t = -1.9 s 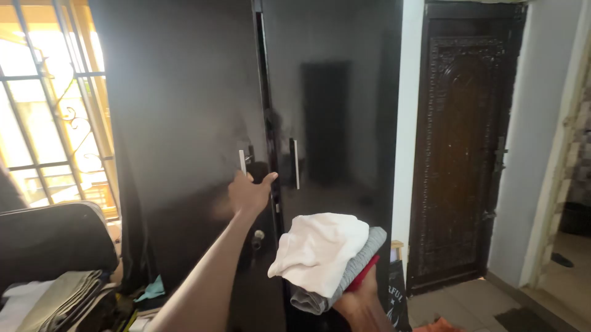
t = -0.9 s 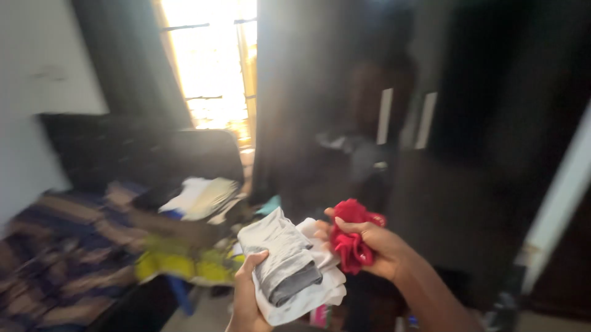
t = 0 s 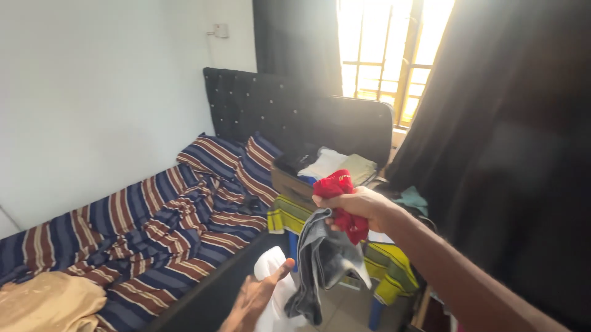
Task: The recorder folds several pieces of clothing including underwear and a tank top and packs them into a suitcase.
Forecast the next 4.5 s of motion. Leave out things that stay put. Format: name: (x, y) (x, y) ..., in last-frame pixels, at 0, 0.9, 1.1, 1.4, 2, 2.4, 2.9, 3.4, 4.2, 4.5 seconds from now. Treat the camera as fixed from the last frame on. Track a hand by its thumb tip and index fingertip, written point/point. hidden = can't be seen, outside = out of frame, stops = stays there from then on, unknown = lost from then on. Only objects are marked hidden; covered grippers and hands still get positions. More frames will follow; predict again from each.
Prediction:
white tank top: (275, 290) (179, 272) (177, 267) stops
grey boxer briefs: (323, 263) (225, 201) (198, 189) (177, 174) (138, 174) (162, 162) (156, 118) (158, 158) (181, 141) (176, 156)
red underwear: (342, 203) (237, 177) (219, 170) (206, 166) (183, 221) stops
left hand: (284, 258)/(277, 276) (169, 223)/(154, 232) (174, 178)/(153, 177) (165, 165)/(170, 170) (149, 146)/(154, 155) (145, 144)/(144, 142) (129, 97)/(132, 107) (165, 124)/(132, 119) (158, 138)/(158, 142) (150, 146)/(143, 146)
right hand: (317, 199)/(322, 201) (209, 165)/(212, 164) (194, 156)/(195, 156) (181, 145)/(182, 148) (152, 149)/(156, 151) (163, 143)/(165, 147) (161, 101)/(166, 106) (154, 118)/(160, 119) (201, 112)/(205, 113) (208, 125)/(211, 130)

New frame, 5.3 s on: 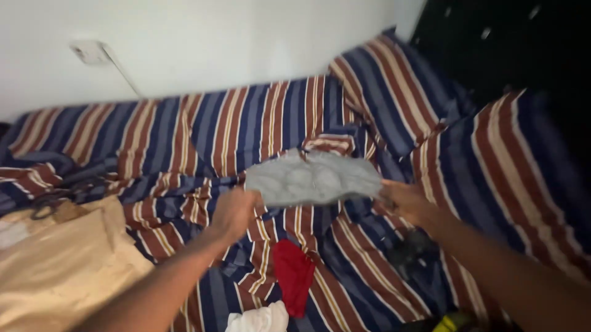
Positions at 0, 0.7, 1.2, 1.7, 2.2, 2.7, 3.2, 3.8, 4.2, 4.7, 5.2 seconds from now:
grey boxer briefs: (312, 178) (313, 221) (298, 209) (285, 211) (280, 211) (281, 220) (281, 219) (277, 211) (274, 201) (273, 185) (273, 180)
left hand: (251, 209)/(257, 205) (306, 262)/(307, 254) (362, 207)/(357, 188) (264, 175)/(263, 184) (253, 189)/(250, 196) (273, 259)/(253, 254) (253, 272)/(261, 246) (261, 265)/(267, 231) (260, 248)/(262, 218) (249, 183)/(252, 193) (262, 180)/(248, 172)
right hand: (381, 189)/(373, 186) (371, 242)/(372, 234) (333, 240)/(333, 226) (285, 255)/(274, 234) (259, 257)/(264, 243) (301, 238)/(317, 232) (323, 253)/(303, 232) (308, 224)/(301, 217) (300, 207)/(294, 203) (291, 177)/(302, 191) (286, 166)/(298, 157)

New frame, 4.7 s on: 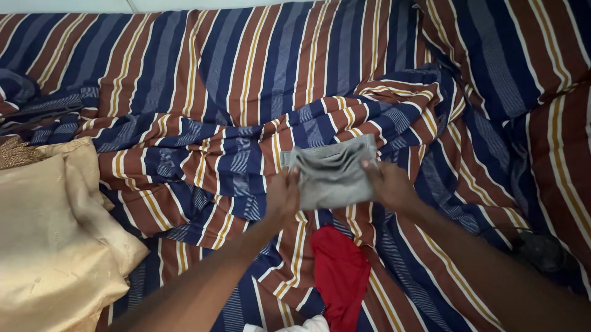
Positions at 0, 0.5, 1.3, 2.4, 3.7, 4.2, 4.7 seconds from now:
grey boxer briefs: (331, 173) (337, 170) (340, 176) (424, 249) (394, 282) outside hidden
left hand: (297, 168)/(296, 180) (318, 166)/(295, 148) (316, 217)/(326, 187) (409, 221)/(405, 217) (384, 272)/(350, 264) outside unknown
right hand: (362, 166)/(373, 187) (369, 153)/(387, 139) (362, 219)/(354, 181) (457, 222)/(424, 225) (416, 283)/(433, 288) outside unknown

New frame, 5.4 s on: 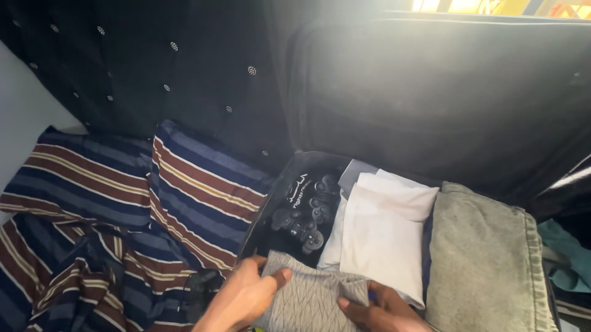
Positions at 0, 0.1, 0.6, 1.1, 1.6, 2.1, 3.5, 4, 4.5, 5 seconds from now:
grey boxer briefs: (312, 295) (317, 290) (327, 235) (300, 185) (328, 245) (356, 254) (449, 320) (427, 308) (437, 316) (374, 256)
black game controller: (297, 229) (297, 229) (297, 229) (297, 229) (297, 229) (297, 229) (297, 229) (301, 220) (374, 219) (361, 216)
left hand: (285, 272)/(260, 264) (288, 266)/(272, 256) (302, 218)/(284, 203) (283, 191)/(271, 185) (300, 263)/(307, 270) (315, 213)/(302, 228) (393, 195)/(351, 187) (316, 205)/(297, 226) (394, 217)/(371, 205) (358, 170)/(342, 199)
right hand: (349, 305)/(351, 292) (347, 290)/(366, 282) (350, 221)/(367, 217) (297, 166)/(304, 158) (331, 207)/(328, 219) (365, 222)/(352, 233) (477, 289)/(450, 278) (454, 279)/(428, 272) (464, 287)/(439, 279) (391, 224)/(371, 229)

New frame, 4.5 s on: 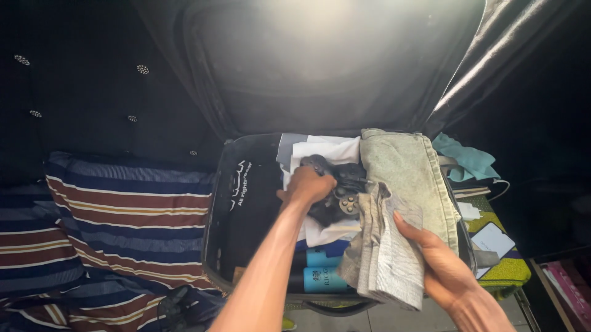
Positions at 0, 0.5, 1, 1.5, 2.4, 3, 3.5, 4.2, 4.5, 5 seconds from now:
grey boxer briefs: (388, 247) (331, 223) (252, 187) (254, 175) (254, 176) (247, 199) stops
left hand: (334, 181)/(312, 177) (293, 151)/(285, 180) (252, 199)/(253, 203) (285, 213)/(249, 177) (287, 217)/(275, 183) (276, 313)/(232, 312) outside outside outside unknown
right hand: (399, 218)/(381, 219) (336, 193)/(322, 202) (250, 165)/(252, 169) (266, 163)/(276, 155) (238, 184)/(249, 154) outside outside outside outside unknown

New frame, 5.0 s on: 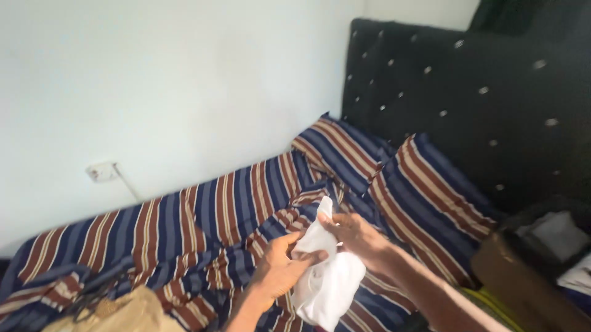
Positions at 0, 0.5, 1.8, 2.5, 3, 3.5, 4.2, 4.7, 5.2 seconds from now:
white tank top: (325, 272) (354, 210) (391, 138) (327, 139) (312, 269) outside (323, 307) (327, 299) (321, 213)
left hand: (327, 257)/(315, 238) (357, 127)/(367, 121) (318, 77)/(306, 75) (245, 93)/(247, 90) outside/(261, 322) outside (283, 298)/(272, 308) (261, 261)/(267, 264) (254, 231)/(254, 230)
right hand: (321, 217)/(315, 234) (371, 177)/(372, 149) (537, 54)/(524, 63) (434, 83)/(418, 89) (397, 265)/(385, 261) outside (345, 277)/(350, 283) (366, 230)/(358, 241) (375, 191)/(371, 194)

